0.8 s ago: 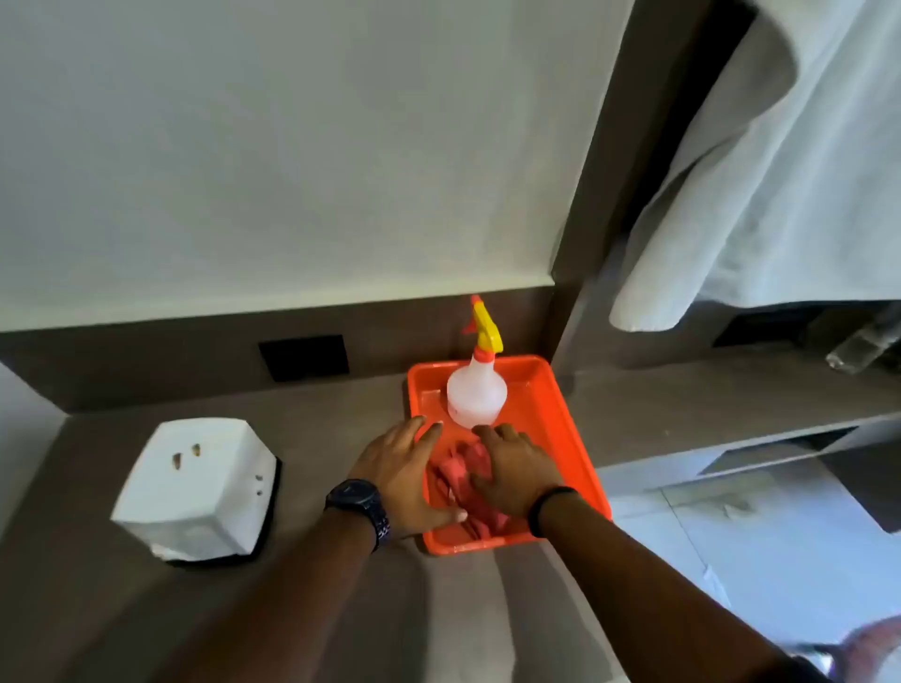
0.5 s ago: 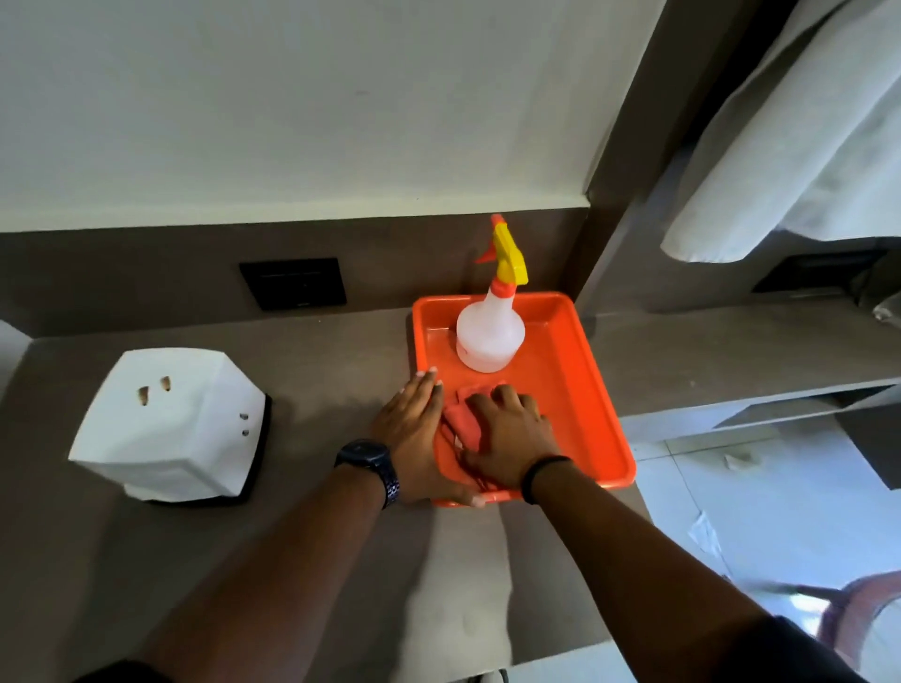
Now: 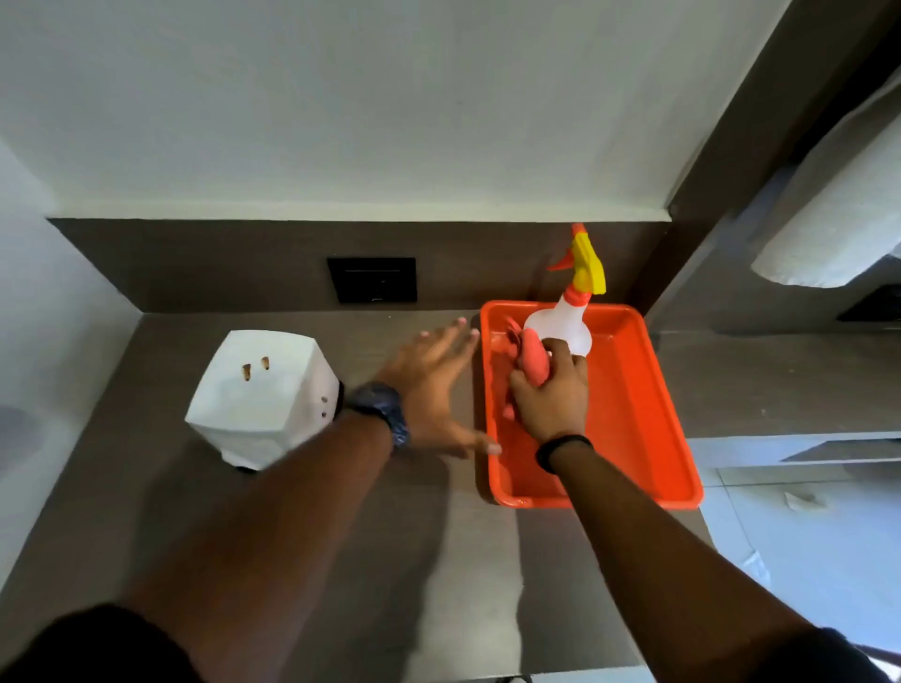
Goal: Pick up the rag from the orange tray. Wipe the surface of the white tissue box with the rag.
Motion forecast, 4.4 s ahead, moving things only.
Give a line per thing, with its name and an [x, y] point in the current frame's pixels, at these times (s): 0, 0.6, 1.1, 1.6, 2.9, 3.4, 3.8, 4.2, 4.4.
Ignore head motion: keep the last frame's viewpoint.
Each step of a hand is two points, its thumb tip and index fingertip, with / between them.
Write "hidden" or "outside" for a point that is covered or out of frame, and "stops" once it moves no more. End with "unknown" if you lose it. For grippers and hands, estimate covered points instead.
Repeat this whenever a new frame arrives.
coral-red rag: [529, 359] [317, 382] [320, 361] [320, 364] [331, 367] [333, 367] [355, 381] [232, 348] [238, 348]
white tissue box: [266, 397] [263, 406] [266, 404] [267, 403] [271, 405] [270, 405] [275, 404] [244, 415] [235, 418]
left hand: [504, 447]/[474, 325] [261, 458]/[287, 320] [265, 455]/[293, 333] [270, 453]/[292, 329] [276, 451]/[289, 326] [281, 448]/[290, 326] [293, 444]/[294, 323] [243, 437]/[198, 294] [255, 439]/[194, 283]
right hand: [508, 376]/[529, 354] [307, 363]/[323, 343] [312, 353]/[315, 330] [311, 350]/[317, 332] [322, 350]/[343, 347] [321, 345]/[345, 344] [339, 365]/[365, 363] [207, 350]/[233, 319] [217, 368]/[231, 331]

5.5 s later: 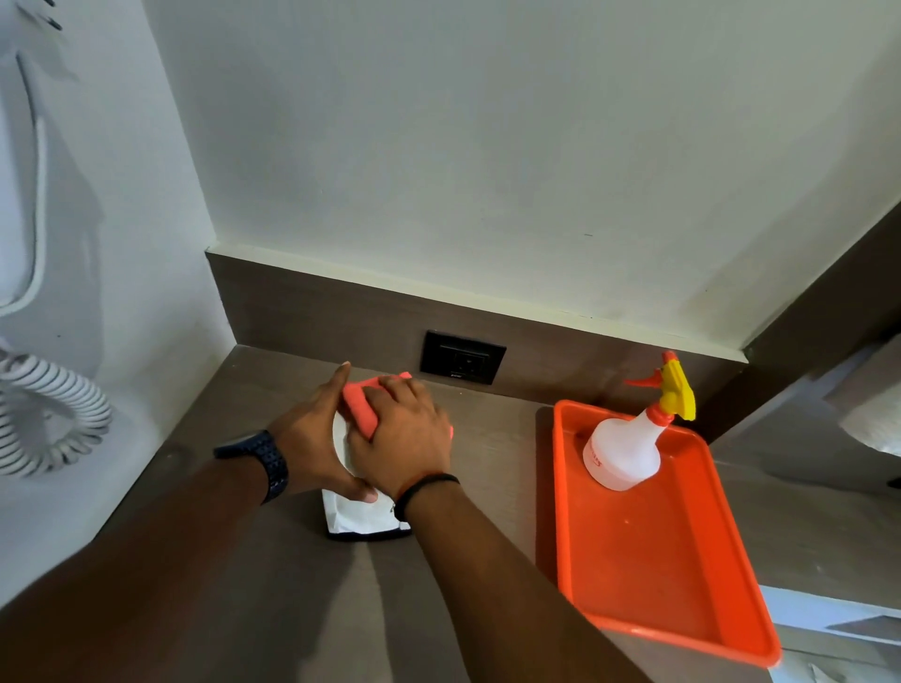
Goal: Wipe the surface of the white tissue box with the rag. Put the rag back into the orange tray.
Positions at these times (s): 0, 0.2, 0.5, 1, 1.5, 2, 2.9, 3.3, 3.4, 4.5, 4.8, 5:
coral-red rag: [366, 404] [366, 421] [447, 392] [524, 431] [498, 473] [420, 469] [423, 426] [412, 471] [414, 457] [417, 430] [419, 446] [412, 449]
white tissue box: [362, 476] [363, 477] [385, 457] [384, 468] [390, 465] [373, 458] [365, 465] stops
left hand: [383, 501]/[347, 356] [379, 504]/[346, 358] [416, 485]/[328, 377] [399, 497]/[412, 404] [379, 532]/[412, 365] [369, 510]/[407, 388] [375, 515]/[399, 401] [380, 515]/[400, 391] [381, 513]/[400, 394] stops
right hand: [354, 424]/[360, 395] [358, 449]/[358, 412] [435, 381]/[441, 378] [517, 419]/[523, 411] [485, 460]/[499, 449] [426, 442]/[435, 430] [418, 402]/[422, 388] [413, 448]/[410, 442] [411, 430]/[411, 423] [407, 405]/[420, 403] [419, 422]/[431, 423] [407, 426]/[422, 424]

